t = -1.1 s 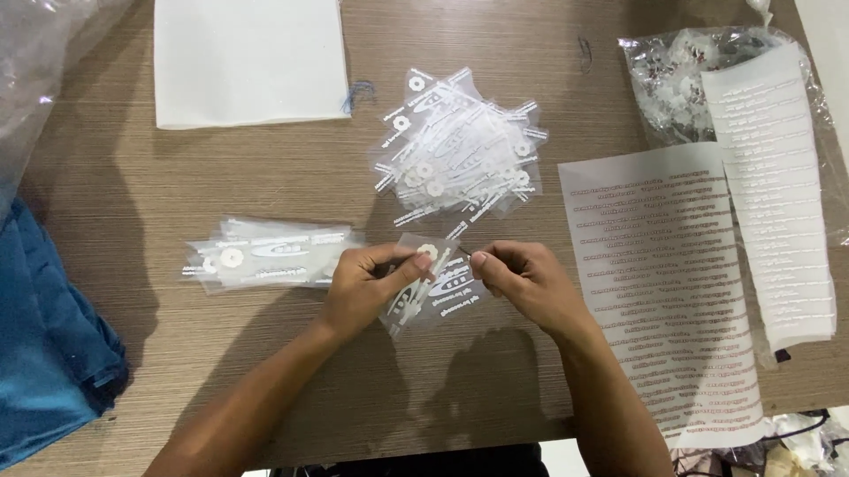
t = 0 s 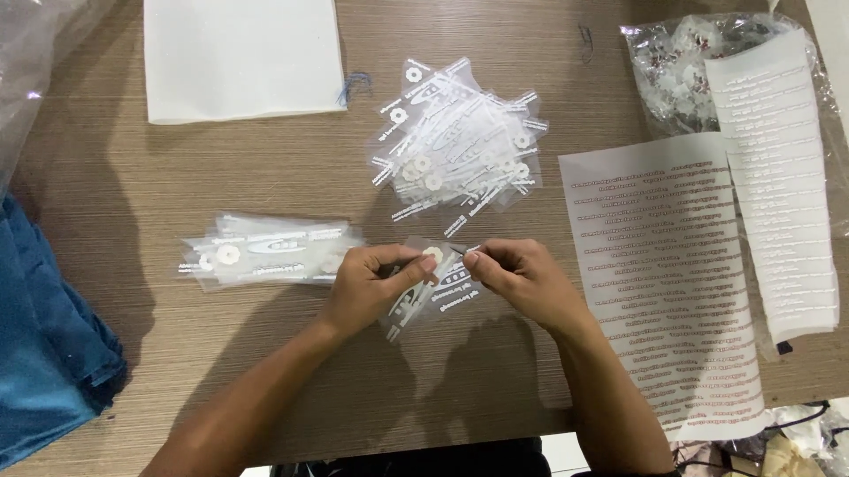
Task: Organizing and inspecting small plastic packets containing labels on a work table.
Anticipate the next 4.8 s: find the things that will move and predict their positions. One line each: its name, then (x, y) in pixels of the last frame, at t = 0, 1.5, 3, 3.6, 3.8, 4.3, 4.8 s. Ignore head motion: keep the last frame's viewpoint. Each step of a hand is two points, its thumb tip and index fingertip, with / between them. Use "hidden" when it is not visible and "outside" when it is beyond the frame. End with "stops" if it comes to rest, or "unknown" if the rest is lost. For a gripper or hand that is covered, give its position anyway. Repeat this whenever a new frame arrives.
small bunch of clear label packets: (428, 288) (432, 291) (428, 275) (429, 264) (429, 266) (450, 247) (423, 302)
small black snips: (463, 250) (485, 259) (485, 274) (496, 265) (498, 269) (523, 226) (483, 259)
left hand: (439, 263)/(440, 262) (442, 272)/(440, 272) (384, 236)/(409, 214) (363, 224)/(396, 205) (384, 235)/(424, 233) (428, 266)/(435, 245) (429, 269)/(432, 258)
right hand: (467, 252)/(468, 281) (458, 268)/(453, 269) (454, 294)/(440, 247) (459, 268)/(450, 237) (460, 266)/(450, 240) (489, 223)/(490, 213) (437, 282)/(440, 263)

